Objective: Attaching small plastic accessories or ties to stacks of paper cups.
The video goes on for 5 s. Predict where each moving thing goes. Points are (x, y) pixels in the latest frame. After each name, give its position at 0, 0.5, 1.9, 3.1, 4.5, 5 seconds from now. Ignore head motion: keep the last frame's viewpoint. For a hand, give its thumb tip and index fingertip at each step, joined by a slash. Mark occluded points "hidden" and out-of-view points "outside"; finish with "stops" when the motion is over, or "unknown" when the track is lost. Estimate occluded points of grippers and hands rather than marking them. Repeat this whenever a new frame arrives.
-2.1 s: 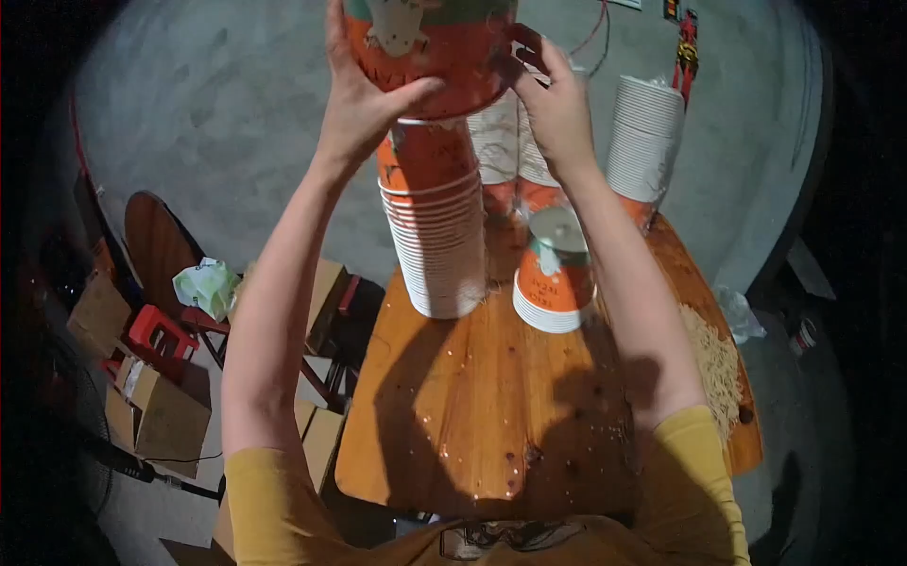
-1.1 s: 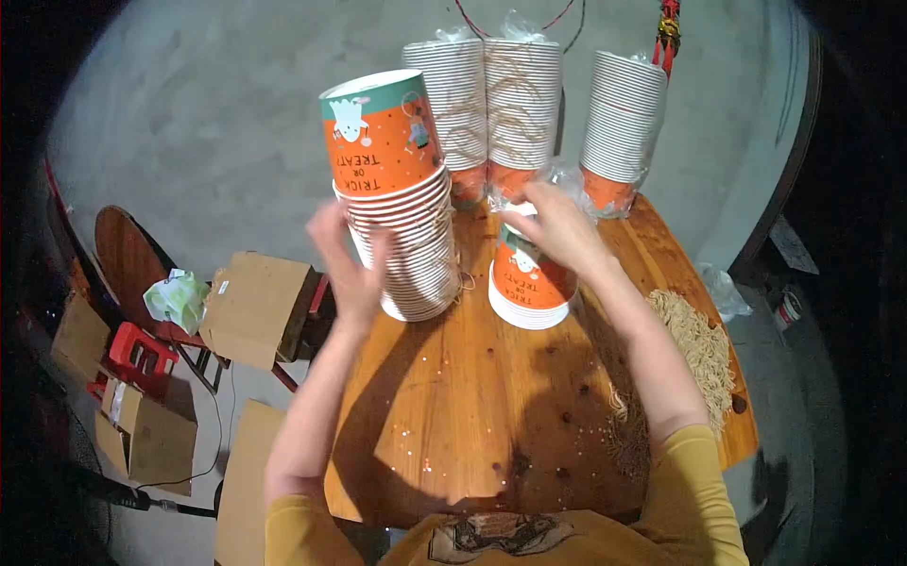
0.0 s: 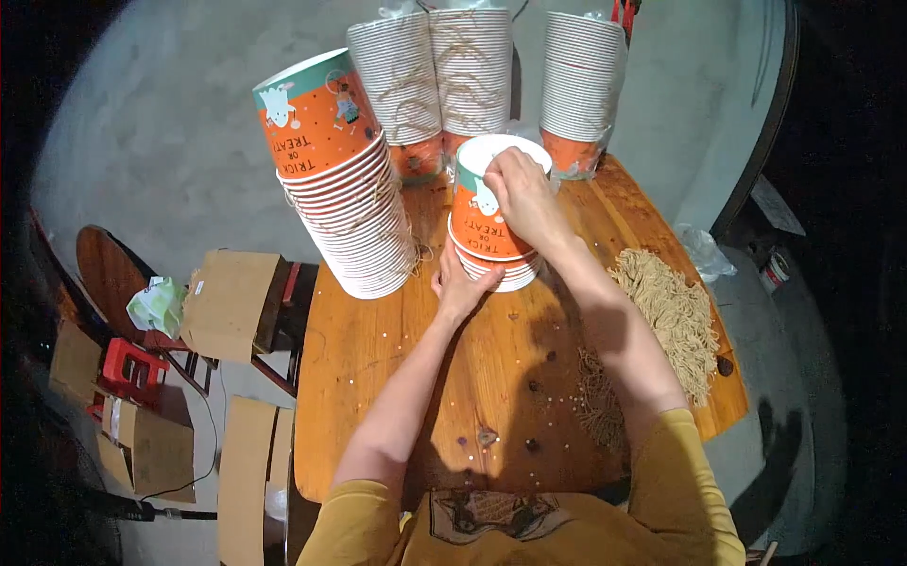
orange Halloween paper bucket: (496, 201) (560, 203) (518, 322) stops
strand of tan twine: hidden hidden hidden (593, 323) (546, 367) (549, 366)
left hand: (503, 271)/(447, 233) (466, 190)/(482, 170) (506, 357)/(510, 341) (517, 370)/(524, 356) (518, 363)/(537, 343) (519, 363)/(535, 344)
right hand: (490, 175)/(499, 173) (638, 194)/(631, 191) (649, 344)/(650, 329) (580, 335)/(588, 337) (543, 371)/(554, 368) (544, 368)/(556, 367)

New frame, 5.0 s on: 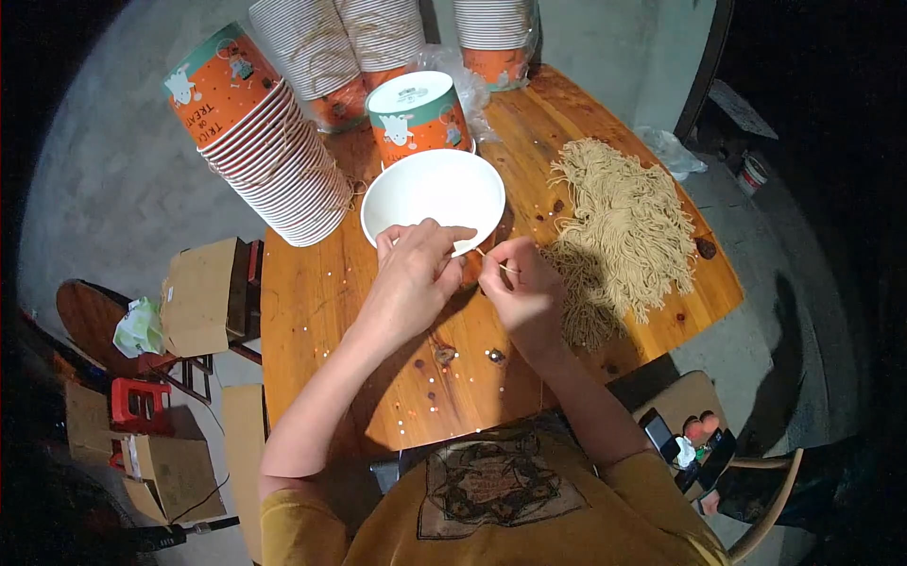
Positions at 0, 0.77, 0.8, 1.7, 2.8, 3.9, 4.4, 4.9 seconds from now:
strand of tan twine: (492, 262) (485, 256) (487, 258) (474, 302) (490, 252) (493, 232) (491, 226) (475, 212)
left hand: (455, 262)/(469, 238) (469, 237)/(473, 243) (469, 238)/(472, 245) (454, 321)/(456, 303) (448, 256)/(461, 233) (482, 236)/(478, 238) (467, 203)/(456, 206) (470, 229)/(471, 221)
right hand: (488, 265)/(499, 260) (478, 261)/(489, 251) (479, 260)/(490, 250) (478, 306)/(477, 307) (475, 256)/(485, 253) (496, 243)/(503, 245) (503, 221)/(498, 220) (479, 212)/(474, 223)

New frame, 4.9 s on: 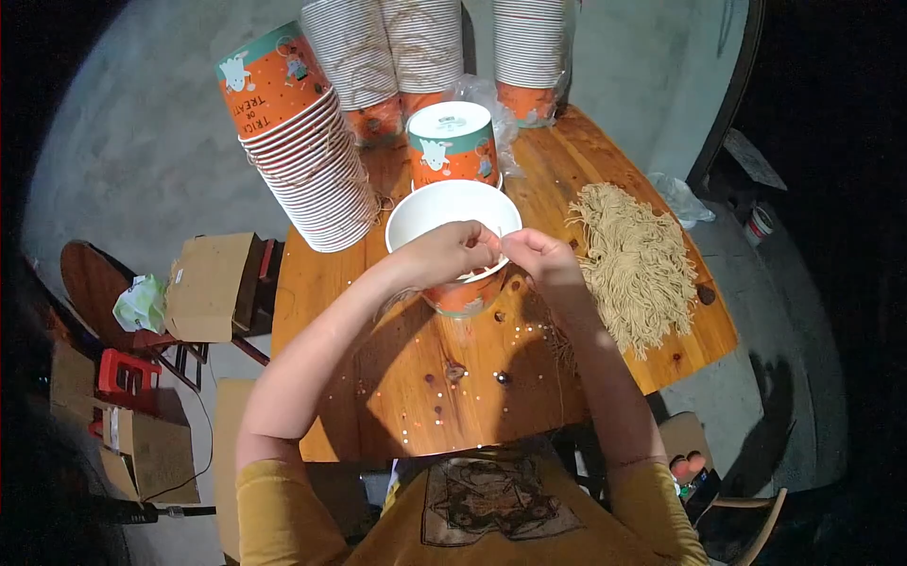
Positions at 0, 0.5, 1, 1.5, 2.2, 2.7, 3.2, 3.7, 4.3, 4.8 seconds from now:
strand of tan twine: (500, 242) (524, 265) (560, 280) (519, 291) (517, 299) (511, 322) (501, 310) (510, 267) (503, 266) (497, 266)
left hand: (494, 257)/(494, 250) (517, 280)/(517, 236) (488, 315)/(482, 309) (522, 319)/(524, 323) (495, 323)/(497, 302) (487, 326)/(478, 332) (485, 323)/(486, 313) (482, 266)/(481, 248) (487, 271)/(491, 251) (485, 269)/(490, 253)
right hand: (505, 242)/(498, 251) (536, 246)/(530, 242) (574, 251)/(570, 245) (527, 290)/(526, 283) (532, 296)/(526, 291) (539, 304)/(536, 292) (506, 315)/(508, 319) (507, 275)/(517, 274) (500, 272)/(510, 271) (500, 267)/(508, 267)

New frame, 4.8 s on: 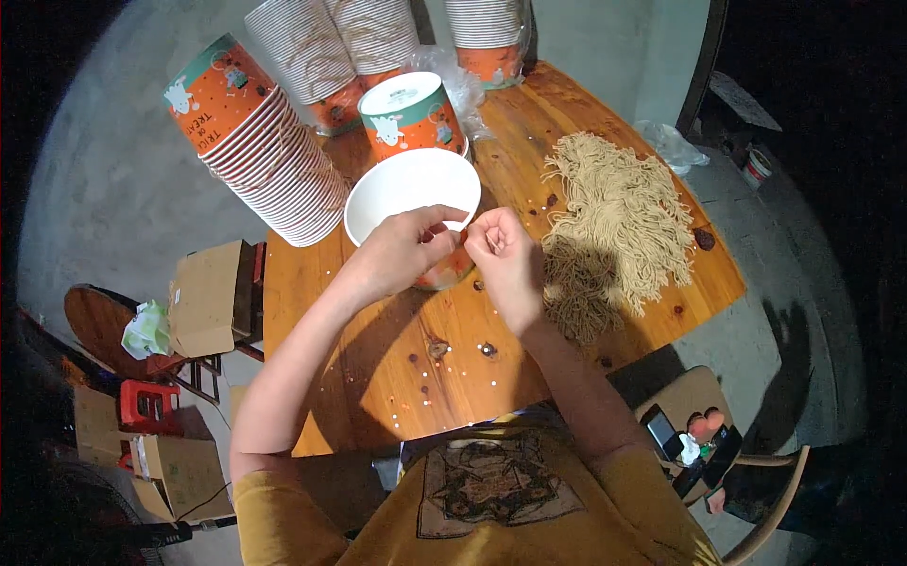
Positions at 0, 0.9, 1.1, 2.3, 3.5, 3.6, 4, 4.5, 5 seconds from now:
orange Halloween paper bucket: (415, 211) (408, 224) (407, 222) (413, 230) stops
strand of tan twine: (466, 233) (477, 227) (461, 199) (483, 233) (498, 208) (498, 209) (474, 244) (473, 221) (486, 224)
left hand: (450, 239)/(456, 220) (444, 203)/(435, 210) (445, 191)/(436, 198) (464, 203)/(471, 206) (486, 226)/(486, 233) (486, 225)/(484, 229) (483, 233)/(485, 229) (468, 233)/(469, 220) (472, 250)/(475, 224)
right hand: (470, 234)/(478, 233) (493, 212)/(483, 213) (478, 208)/(476, 205) (503, 229)/(513, 234) (491, 237)/(498, 246) (486, 237)/(493, 247) (474, 251)/(476, 250) (493, 212)/(495, 210) (482, 235)/(501, 239)

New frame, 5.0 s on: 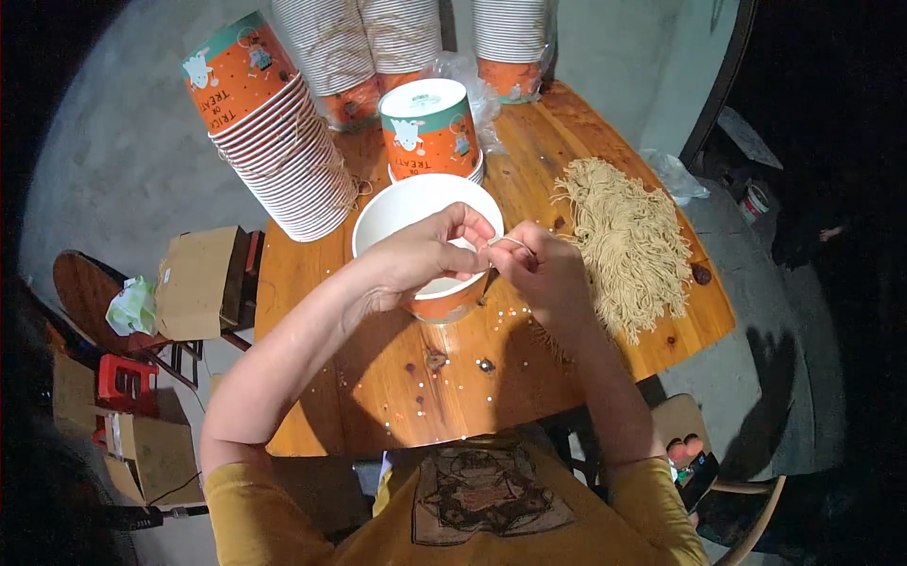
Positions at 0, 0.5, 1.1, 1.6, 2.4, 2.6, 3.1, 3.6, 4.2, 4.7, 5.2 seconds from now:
left hand: (484, 267)/(489, 241) (484, 260)/(490, 230) (474, 256)/(475, 248) (476, 260)/(471, 255) (482, 250)/(477, 221) (482, 250)/(474, 221) (487, 258)/(482, 232) (484, 250)/(476, 253) (487, 249)/(477, 253) (487, 249)/(475, 250) (484, 259)/(478, 258)
right hand: (496, 253)/(513, 259) (503, 249)/(507, 250) (496, 262)/(505, 260) (495, 262)/(501, 258) (499, 255)/(506, 244) (498, 264)/(503, 244) (494, 252)/(500, 253) (513, 243)/(509, 257) (497, 261)/(506, 248) (506, 259)/(522, 250) (509, 257)/(517, 251)

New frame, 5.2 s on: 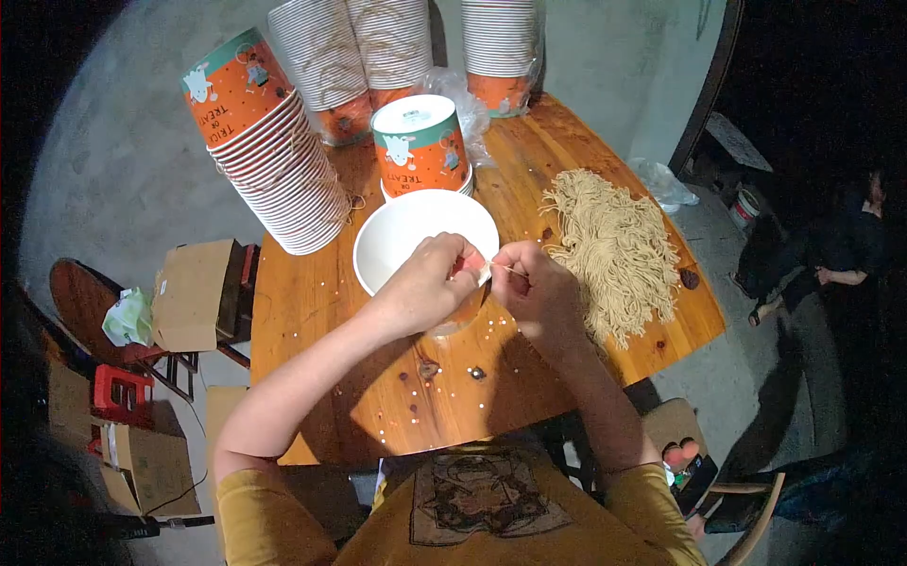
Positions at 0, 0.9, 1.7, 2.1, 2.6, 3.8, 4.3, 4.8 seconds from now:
strand of tan twine: (496, 267) (494, 271) (492, 270) (490, 267) (494, 269) (502, 262) (480, 257) (487, 262)
left hand: (473, 270)/(467, 269) (475, 267)/(467, 268) (481, 265)/(474, 263) (484, 267)/(478, 261) (481, 261)/(478, 262) (477, 265)/(479, 248) (475, 250)/(469, 249) (479, 259)/(476, 246)

